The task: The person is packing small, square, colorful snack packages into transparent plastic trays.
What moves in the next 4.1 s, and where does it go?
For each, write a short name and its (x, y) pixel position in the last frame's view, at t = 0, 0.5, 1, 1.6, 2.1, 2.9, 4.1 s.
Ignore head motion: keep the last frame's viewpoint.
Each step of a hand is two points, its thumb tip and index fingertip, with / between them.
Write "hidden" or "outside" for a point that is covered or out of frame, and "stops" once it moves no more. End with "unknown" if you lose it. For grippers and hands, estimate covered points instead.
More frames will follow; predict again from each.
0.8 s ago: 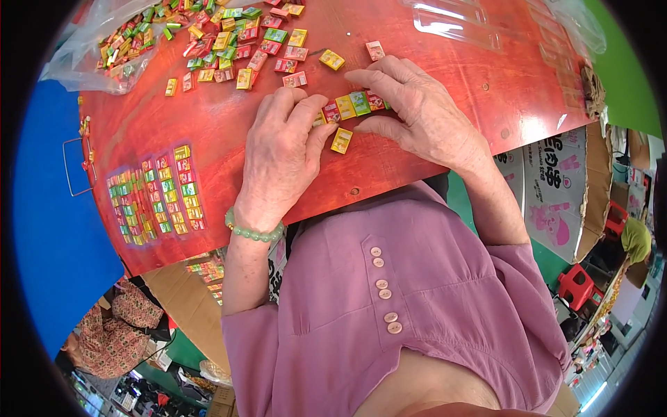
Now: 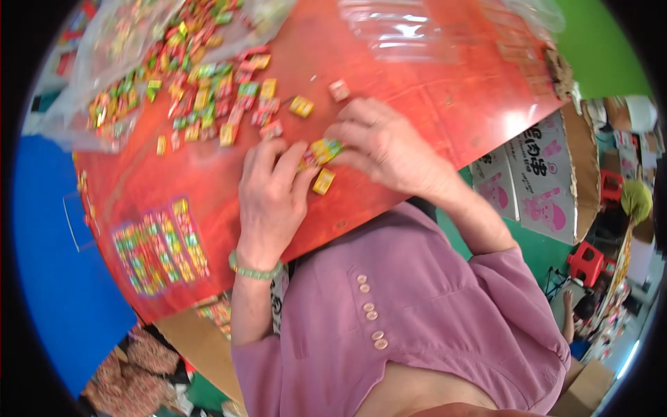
row of colorful snack packs: (323, 152) (421, 75) (421, 44) (416, 41) (412, 44) hidden (195, 225)
clear plastic tray: (409, 54) (409, 54) (409, 54) (409, 54) (409, 54) hidden (196, 228)
yellow snack pack: (324, 181) (324, 181) (324, 181) (324, 181) (324, 181) hidden (317, 153)
left hand: (309, 170)/(304, 146) (391, 89)/(390, 71) (394, 60)/(390, 43) (399, 88)/(391, 38) (403, 103)/(389, 44) (415, 130)/(416, 106) (236, 218)/(212, 203)
right hand: (339, 157)/(333, 134) (415, 96)/(416, 71) (419, 62)/(419, 44) (418, 86)/(429, 46) (412, 100)/(425, 48) (436, 147)/(436, 107) (328, 163)/(325, 144)

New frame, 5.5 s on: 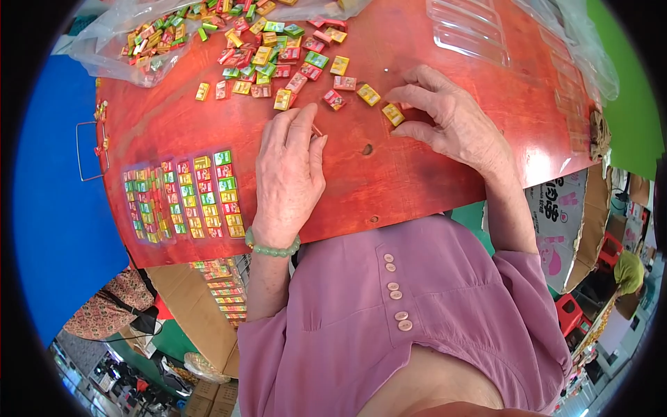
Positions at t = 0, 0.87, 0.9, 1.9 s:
yellow snack pack: (393, 115) (382, 97) (381, 97) (366, 93)
yellow snack pack: (368, 95) (365, 98) (365, 99) (348, 95)
yellow snack pack: (282, 99) (298, 100) (300, 102) (323, 132)
pink snack pack: (297, 82) (297, 82) (305, 86) (314, 93)
left hand: (317, 139)/(312, 106) (294, 112)/(289, 88) (297, 113)/(291, 90) (315, 152)/(311, 126)
right hand: (403, 129)/(389, 91) (381, 108)/(370, 79) (379, 109)/(368, 80) (360, 103)/(344, 77)

